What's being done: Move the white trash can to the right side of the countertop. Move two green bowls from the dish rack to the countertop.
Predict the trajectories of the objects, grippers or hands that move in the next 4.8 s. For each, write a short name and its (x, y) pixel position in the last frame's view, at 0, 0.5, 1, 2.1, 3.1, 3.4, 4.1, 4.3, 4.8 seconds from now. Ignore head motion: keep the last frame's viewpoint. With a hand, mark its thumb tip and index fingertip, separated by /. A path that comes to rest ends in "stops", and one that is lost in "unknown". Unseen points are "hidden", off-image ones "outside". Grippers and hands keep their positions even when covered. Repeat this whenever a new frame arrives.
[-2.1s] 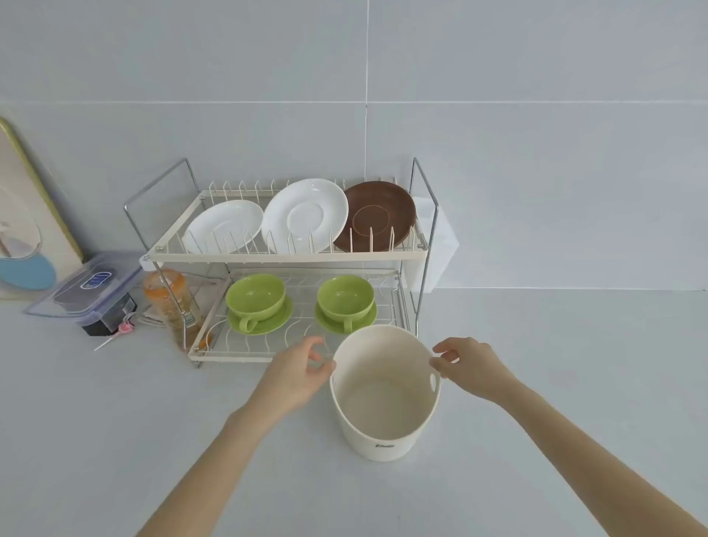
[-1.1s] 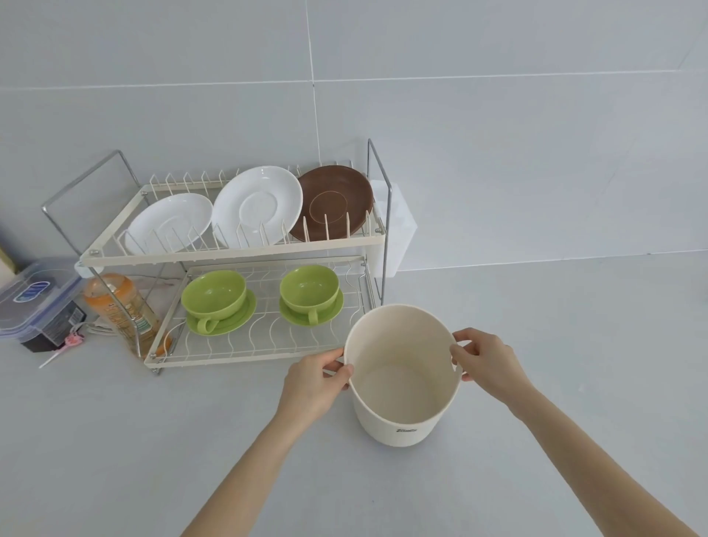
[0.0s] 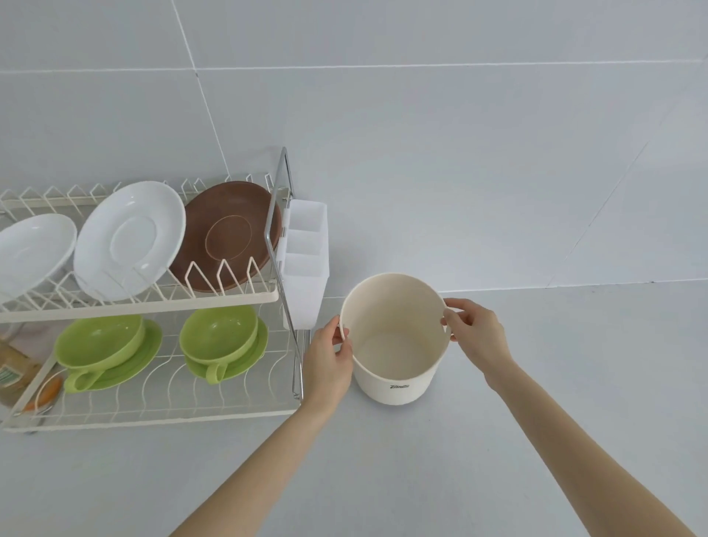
green bowl with handle: (219, 335) (219, 335) (219, 335) (219, 335) (219, 335) (219, 335) (211, 339) (198, 343) (201, 439)
green saucer: (227, 352) (227, 352) (227, 352) (227, 352) (227, 352) (227, 352) (217, 357) (204, 365) (207, 458)
left hand: (344, 333)/(354, 326) (338, 330)/(348, 320) (364, 350)/(339, 313) (195, 450)/(187, 384) (139, 389)/(135, 347) (178, 350)/(174, 326) (183, 346)/(188, 346) (170, 349)/(170, 346) (163, 455)/(169, 434)
right hand: (449, 310)/(437, 299) (439, 317)/(435, 302) (426, 339)/(435, 304) (261, 440)/(275, 380) (218, 381)/(240, 347) (236, 345)/(260, 331) (240, 344)/(242, 355) (231, 349)/(232, 362) (238, 455)/(242, 464)

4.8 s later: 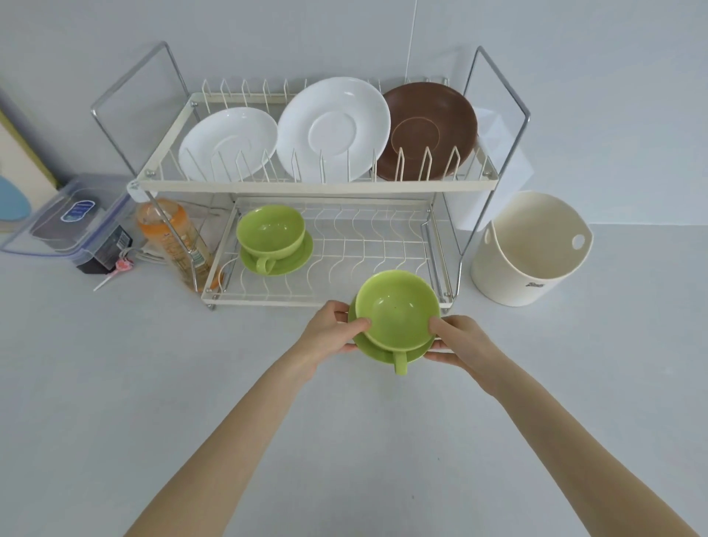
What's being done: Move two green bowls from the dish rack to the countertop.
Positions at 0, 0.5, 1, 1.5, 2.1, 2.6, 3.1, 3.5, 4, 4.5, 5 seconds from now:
green bowl with handle: (397, 311) (416, 352) stops
green saucer: (393, 330) (411, 369) (412, 367) (404, 370) stops
green bowl with handle: (271, 233) (271, 233) (271, 233) (271, 233) (271, 233) (274, 236) (278, 243) (286, 271) (294, 329) (310, 356) (309, 354)
green saucer: (277, 251) (277, 251) (277, 251) (277, 251) (277, 251) (280, 259) (286, 268) (295, 296) (305, 354) (320, 377) (319, 373)
left hand: (370, 320)/(357, 309) (392, 362)/(380, 353) (397, 360)/(375, 353) (332, 309)/(320, 285) (255, 249)/(240, 233) (251, 229)/(245, 233) (246, 244)/(246, 244) (248, 281)/(259, 279) (256, 345)/(257, 330) (273, 370)/(272, 358) (274, 362)/(270, 341)
right hand: (428, 327)/(419, 338) (444, 366)/(438, 377) (444, 360)/(448, 337) (408, 316)/(413, 288) (318, 259)/(326, 250) (296, 233)/(305, 237) (296, 245)/(316, 244) (307, 278)/(318, 299) (318, 343)/(316, 345) (331, 367)/(338, 368) (326, 361)/(342, 349)

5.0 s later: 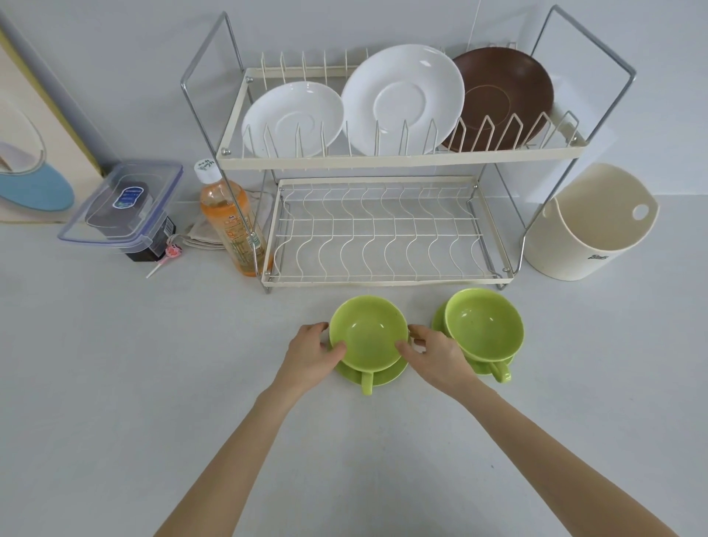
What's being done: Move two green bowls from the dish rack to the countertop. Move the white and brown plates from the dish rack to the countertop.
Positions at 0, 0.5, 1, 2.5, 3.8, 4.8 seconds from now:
large white plate: (402, 103) (402, 103) (402, 103) (401, 108) outside (337, 311)
brown plate: (496, 101) (496, 101) (496, 101) (487, 112) outside (502, 315)
left hand: (344, 341)/(333, 322) (361, 289)/(353, 251) (408, 197)/(400, 151) (384, 84)/(362, 76) outside (265, 276)/(266, 273)
right hand: (398, 338)/(407, 327) (421, 302)/(426, 262) (482, 222)/(477, 188) (500, 60)/(496, 49) outside (548, 284)/(532, 269)

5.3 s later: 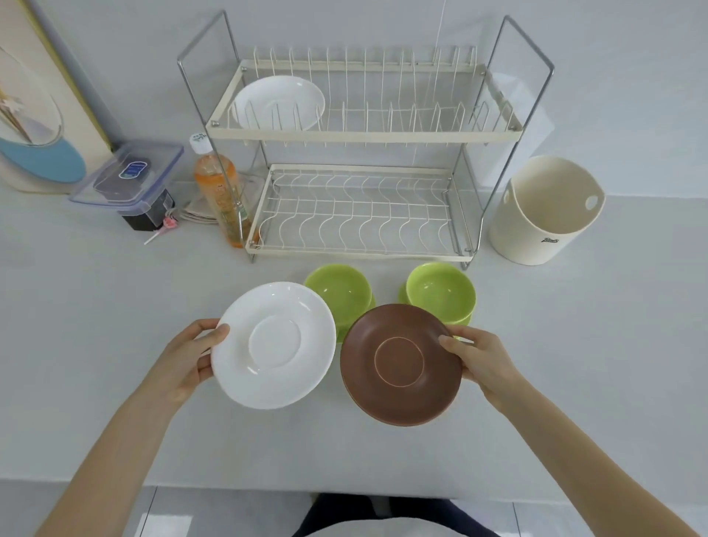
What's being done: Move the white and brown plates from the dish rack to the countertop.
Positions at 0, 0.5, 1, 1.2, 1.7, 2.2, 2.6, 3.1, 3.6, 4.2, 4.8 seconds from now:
large white plate: (273, 344) (272, 377) (278, 370) stops
brown plate: (400, 363) (390, 384) stops
small white plate: (279, 105) (279, 105) (279, 105) (279, 105) (279, 105) (279, 105) (279, 105) (279, 105) (285, 114) (289, 96) (344, 75)
left hand: (230, 326)/(232, 325) (231, 363)/(233, 360) (236, 358)/(236, 352) (235, 359)/(233, 351) (253, 329)/(249, 304) (283, 226)/(288, 203) (267, 115)/(275, 99) (250, 47)/(259, 42) (272, 84)/(263, 76) (264, 75)/(269, 65) (294, 49)/(308, 31)
right hand: (439, 340)/(431, 329) (427, 363)/(422, 356) (419, 362)/(418, 348) (418, 366)/(422, 346) (416, 352)/(414, 320) (413, 260)/(411, 230) (408, 136)/(399, 116) (358, 68)/(352, 69) (326, 97)/(327, 109) (333, 89)/(328, 79) (396, 56)/(389, 52)

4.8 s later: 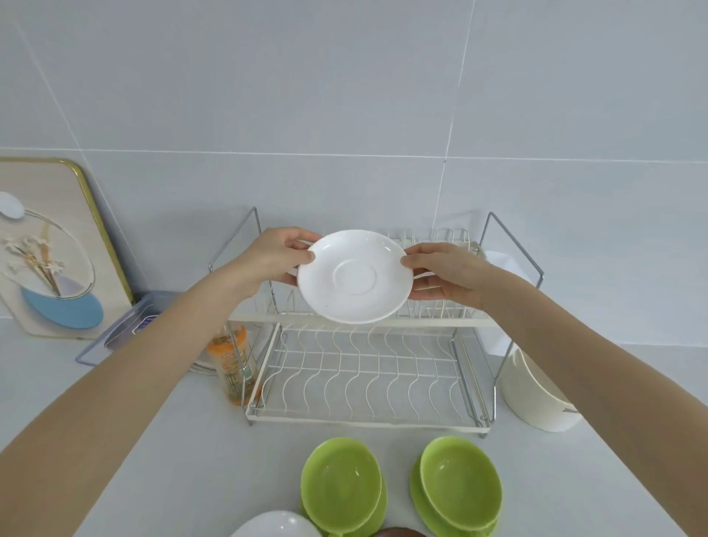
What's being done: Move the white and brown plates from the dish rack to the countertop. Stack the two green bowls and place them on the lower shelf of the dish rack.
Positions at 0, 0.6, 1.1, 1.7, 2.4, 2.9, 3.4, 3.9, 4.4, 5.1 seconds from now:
green bowl with handle: (460, 483) (460, 483) (460, 483) (460, 483) (460, 483) (460, 483) (460, 483) (458, 480) (460, 478) (542, 469)
green bowl with handle: (341, 484) (341, 484) (341, 484) (341, 484) (341, 484) (341, 484) (341, 484) (339, 482) (344, 484) (458, 463)
small white plate: (355, 277) (456, 447) outside outside stops
left hand: (311, 254)/(324, 237) (405, 410)/(417, 382) outside/(489, 535) outside outside outside outside/(331, 524) outside (345, 531)/outside (453, 509)/outside
right hand: (401, 263)/(396, 263) (505, 428)/(491, 424) outside outside outside outside outside outside (479, 536)/outside (583, 533)/outside

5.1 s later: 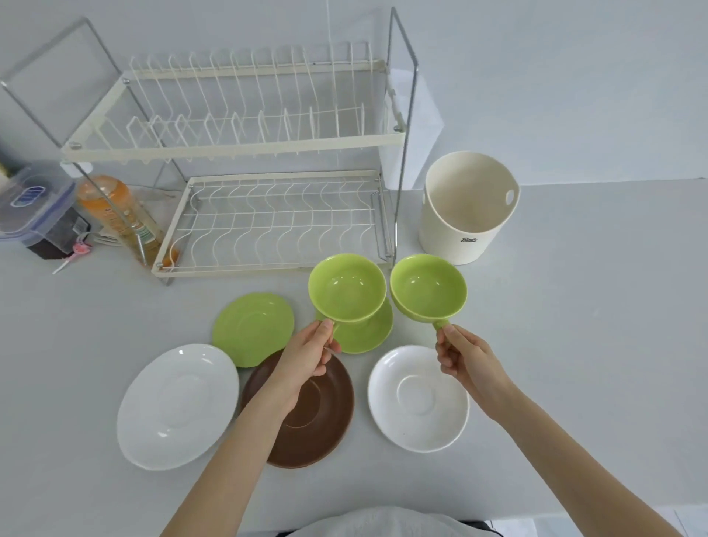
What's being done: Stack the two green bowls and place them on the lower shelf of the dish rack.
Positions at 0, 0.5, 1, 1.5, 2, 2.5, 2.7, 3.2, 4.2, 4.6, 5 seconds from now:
green bowl with handle: (428, 288) (489, 302) (500, 304) (502, 304) (501, 283) (443, 277) (430, 287) (430, 288) (426, 290) (428, 282) (371, 276)
green bowl with handle: (347, 288) (415, 297) (427, 296) (428, 293) (425, 294) (416, 306) (426, 311) (426, 313) (426, 312) (428, 307) (371, 303)
left hand: (334, 321)/(336, 342) (395, 321)/(404, 339) (410, 322)/(413, 344) (417, 325)/(413, 335) (425, 327)/(414, 337) (429, 329)/(416, 342) (431, 329)/(418, 346) (435, 329)/(434, 340) (406, 312)/(405, 291) (407, 304)/(402, 284) (338, 292)/(344, 275)
right hand: (447, 327)/(444, 344) (503, 340)/(503, 358) (505, 345)/(496, 357) (502, 338)/(491, 349) (506, 318)/(494, 331) (456, 313)/(447, 326) (445, 318)/(436, 330) (446, 315)/(444, 324) (464, 289)/(448, 294) (470, 282)/(451, 286) (407, 275)/(390, 277)

